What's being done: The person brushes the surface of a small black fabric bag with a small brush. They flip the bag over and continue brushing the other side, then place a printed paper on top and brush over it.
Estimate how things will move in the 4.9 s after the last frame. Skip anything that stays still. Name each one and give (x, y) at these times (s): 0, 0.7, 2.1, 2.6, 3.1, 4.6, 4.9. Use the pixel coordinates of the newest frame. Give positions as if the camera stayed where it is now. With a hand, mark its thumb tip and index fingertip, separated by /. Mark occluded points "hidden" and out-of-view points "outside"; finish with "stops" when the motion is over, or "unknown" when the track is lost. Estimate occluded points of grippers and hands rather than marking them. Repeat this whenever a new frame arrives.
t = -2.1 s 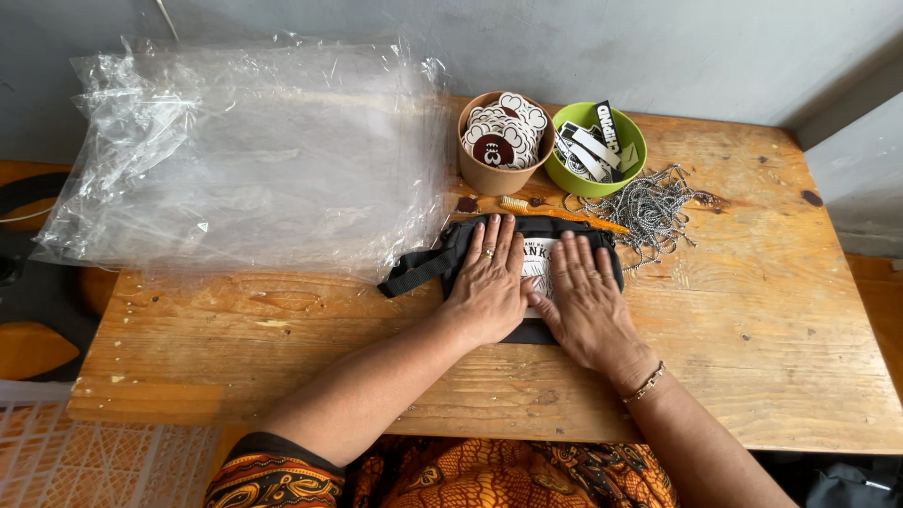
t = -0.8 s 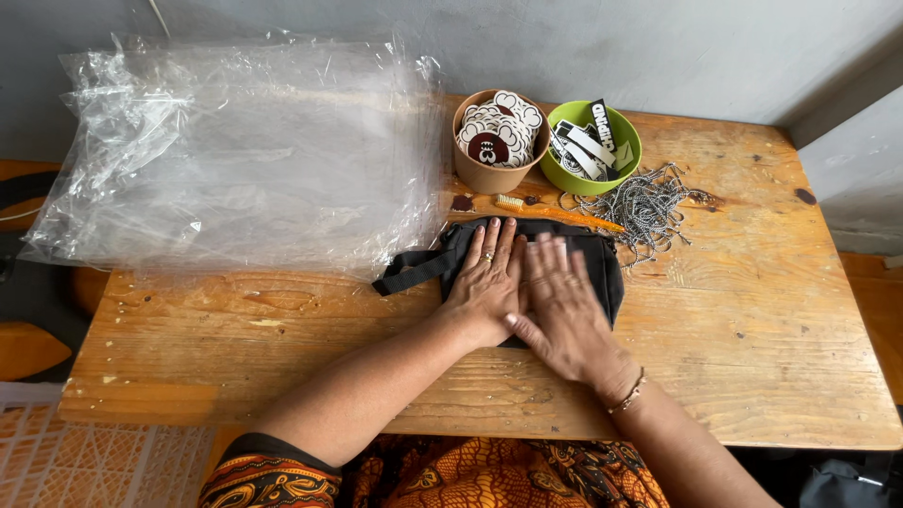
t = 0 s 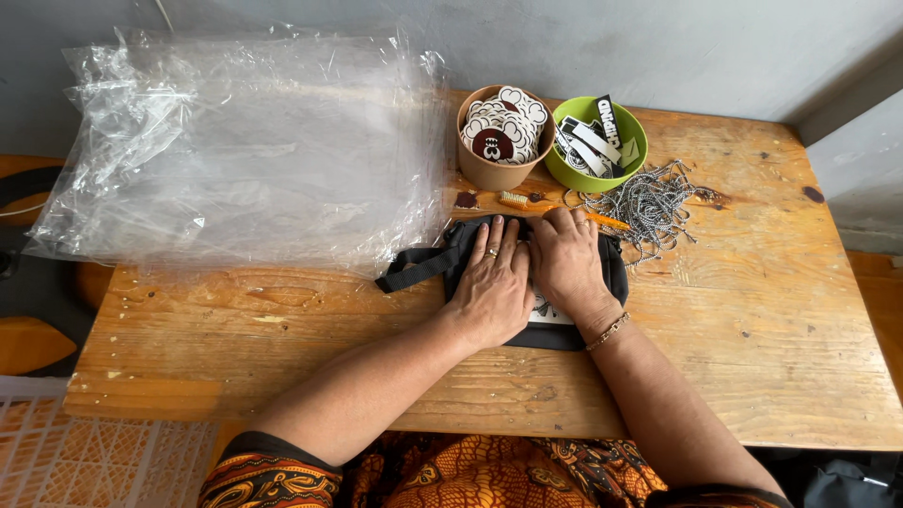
black fabric pouch with white printed patch: (536, 281) (542, 281) (571, 294) (571, 294) (559, 294) (526, 312) (524, 293)
left hand: (528, 289)/(525, 245) (502, 219)/(493, 187) (510, 252)/(520, 243) (522, 253)/(524, 240) (535, 270)/(520, 246) (519, 248)/(504, 217) (493, 231)/(478, 222)
right hand: (530, 237)/(529, 224) (548, 237)/(554, 215) (570, 221)/(563, 221) (568, 219)/(564, 217) (524, 233)/(540, 227) (515, 276)/(519, 254) (516, 273)/(530, 222)

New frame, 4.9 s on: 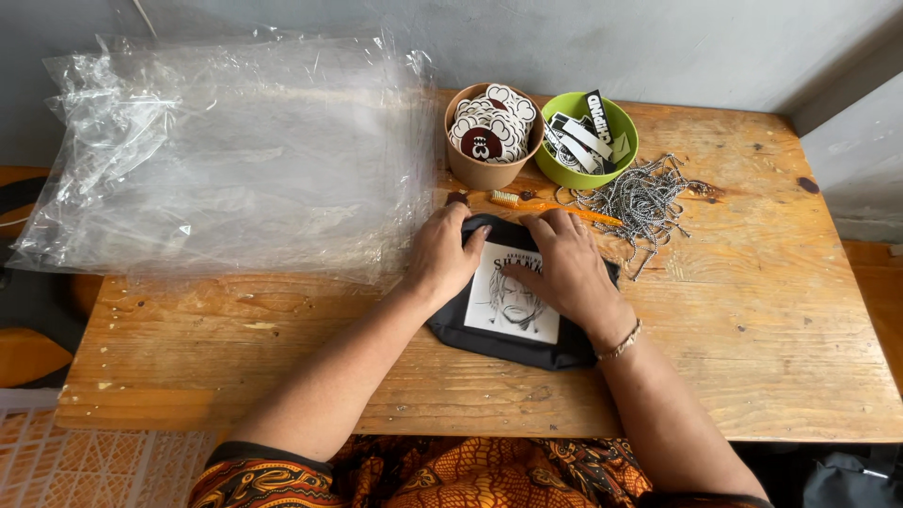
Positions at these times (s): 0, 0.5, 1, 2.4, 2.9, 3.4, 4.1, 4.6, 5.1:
black fabric pouch with white printed patch: (519, 294) (530, 279) (539, 290) (528, 287) stops
orange toothbrush: (556, 207) (556, 207) (556, 207) (556, 207) (556, 207) (556, 207) (556, 207) (556, 207) (531, 203)
left hand: (486, 231)/(472, 222) (484, 228)/(470, 214) (494, 261)/(489, 232) (533, 292)/(527, 242) (537, 294)/(522, 244) (531, 295)/(517, 244) (532, 296)/(509, 243) (542, 302)/(507, 244) (542, 303)/(504, 231)
right hand: (510, 273)/(523, 221) (474, 311)/(502, 250) (477, 336)/(507, 256) (526, 305)/(531, 246) (504, 296)/(537, 236) (501, 298)/(526, 241) (501, 276)/(519, 243) (575, 232)/(576, 233) (553, 201)/(556, 203)

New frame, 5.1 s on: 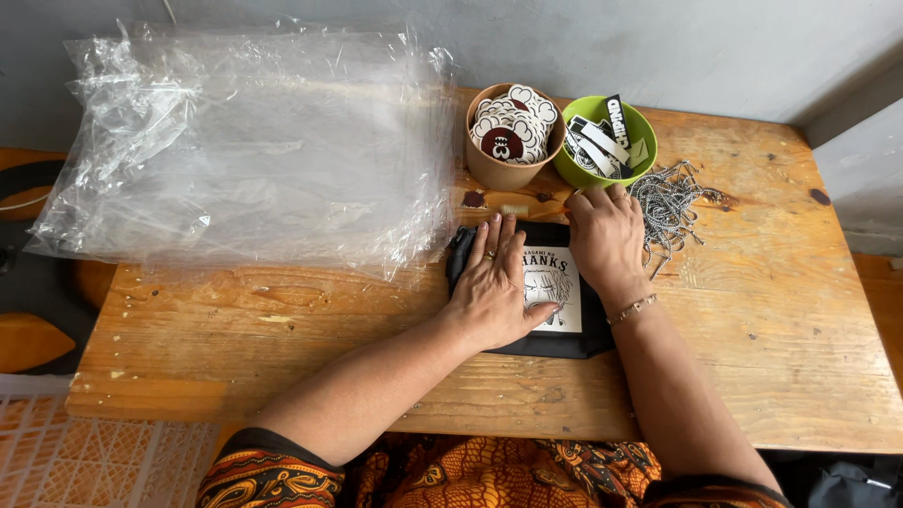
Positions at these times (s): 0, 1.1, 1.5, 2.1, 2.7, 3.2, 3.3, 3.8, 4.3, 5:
orange toothbrush: (564, 209) (586, 264) (568, 262) (560, 266) (583, 267) (607, 274) (564, 270) (575, 268) (659, 269) (621, 251)
left hand: (556, 308)/(520, 235) (559, 316)/(518, 223) (559, 316)/(521, 217) (560, 315)/(522, 219) (565, 314)/(524, 235) (563, 314)/(530, 222) (560, 325)/(523, 218) (562, 329)/(519, 208) (560, 329)/(525, 211) (562, 329)/(529, 209)
right hand: (569, 207)/(572, 209) (594, 269)/(595, 270) (566, 265)/(577, 266) (550, 268)/(575, 270) (588, 272)/(600, 273) (614, 275)/(643, 293) (564, 272)/(589, 281) (580, 273)/(590, 270) (666, 275)/(684, 276) (628, 260)/(639, 253)

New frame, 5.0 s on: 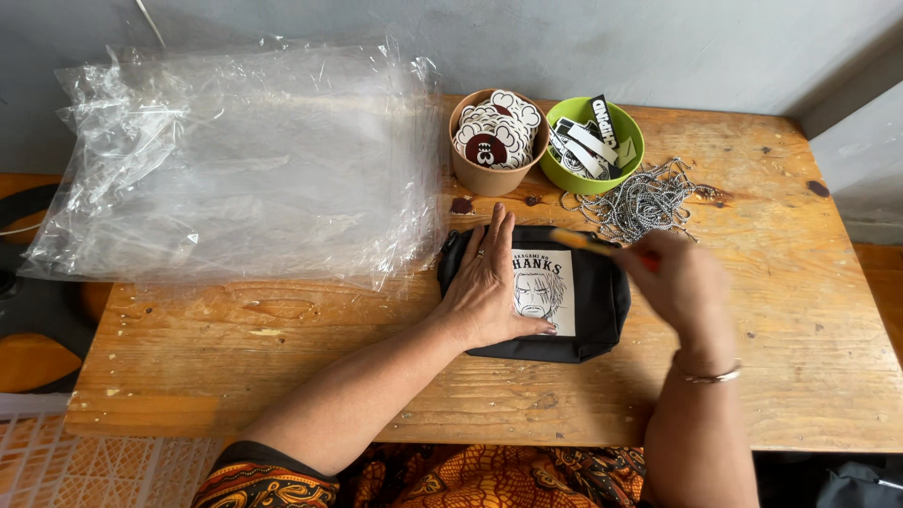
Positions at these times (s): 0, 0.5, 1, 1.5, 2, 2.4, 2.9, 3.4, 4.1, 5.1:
orange toothbrush: (610, 250) (640, 255) (653, 259) (645, 270) (629, 263) (534, 276) (578, 306) (588, 303) (616, 284) (597, 263)
left hand: (553, 331)/(513, 211) (553, 332)/(512, 213) (549, 334)/(513, 218) (549, 335)/(513, 219) (543, 278)/(506, 208) (536, 286)/(502, 205) (540, 296)/(524, 231) (547, 299)/(527, 233) (549, 329)/(528, 238) (553, 335)/(511, 215)
right hand: (619, 258)/(630, 251) (650, 265)/(666, 260) (662, 262)/(676, 275) (658, 274)/(674, 285) (637, 270)/(652, 265) (531, 273)/(538, 276) (581, 306)/(597, 311) (594, 305)/(608, 307) (622, 287)/(631, 288) (601, 269)/(617, 265)

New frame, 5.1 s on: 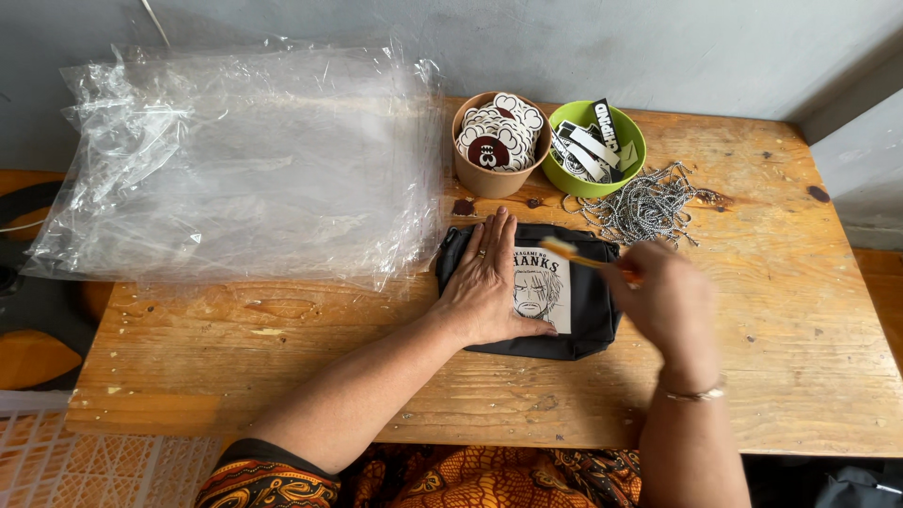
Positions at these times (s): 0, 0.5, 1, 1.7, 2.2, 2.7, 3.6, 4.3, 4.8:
orange toothbrush: (600, 265) (665, 261) (643, 266) (572, 266) (613, 260) (629, 256) (610, 267) (613, 248) (542, 223)
left hand: (555, 337)/(515, 217) (552, 333)/(514, 218) (558, 336)/(513, 214) (555, 337)/(512, 214) (554, 339)/(512, 216) (556, 337)/(513, 214) (559, 337)/(516, 213) (567, 328)/(531, 249) (567, 335)/(535, 253)
right hand: (604, 272)/(619, 268) (670, 266)/(686, 277) (650, 276)/(668, 272) (572, 271)/(594, 276) (621, 265)/(637, 273) (632, 257)/(648, 270) (611, 271)/(628, 275) (618, 258)/(626, 252) (557, 229)/(550, 218)

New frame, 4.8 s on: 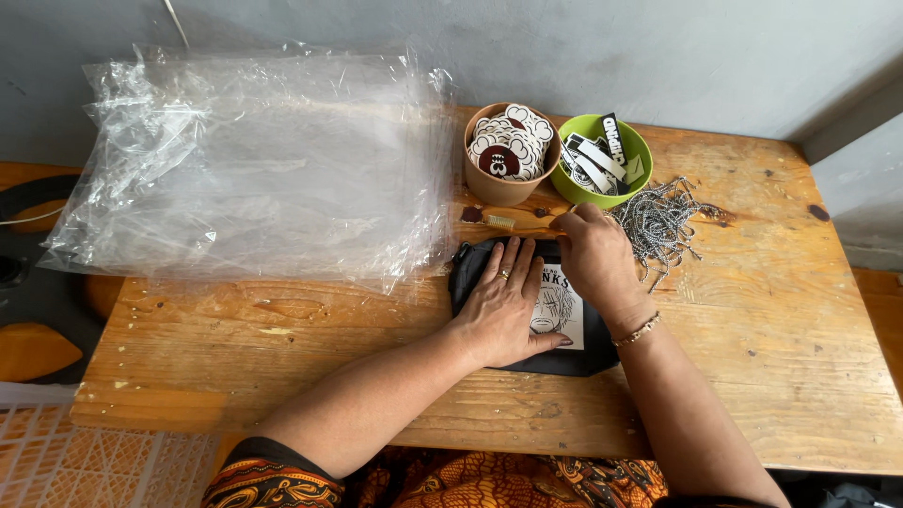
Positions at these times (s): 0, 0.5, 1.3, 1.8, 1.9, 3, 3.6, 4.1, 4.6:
orange toothbrush: (547, 233) (564, 242) (559, 247) (577, 243) (574, 247) (546, 270) (554, 267) (568, 272) (543, 285)
left hand: (570, 344)/(540, 262) (569, 326)/(541, 264) (567, 329)/(536, 269) (530, 267)/(523, 224) (520, 265)/(524, 236) (550, 300)/(515, 268) (551, 302)/(521, 260) (556, 288)/(521, 232) (537, 267)/(512, 219)
right hand: (561, 240)/(555, 228) (561, 249)/(568, 241) (554, 258)/(559, 245) (567, 256)/(570, 237) (562, 264)/(567, 243) (553, 282)/(559, 279) (560, 279)/(566, 278) (575, 278)/(580, 274) (546, 293)/(543, 285)

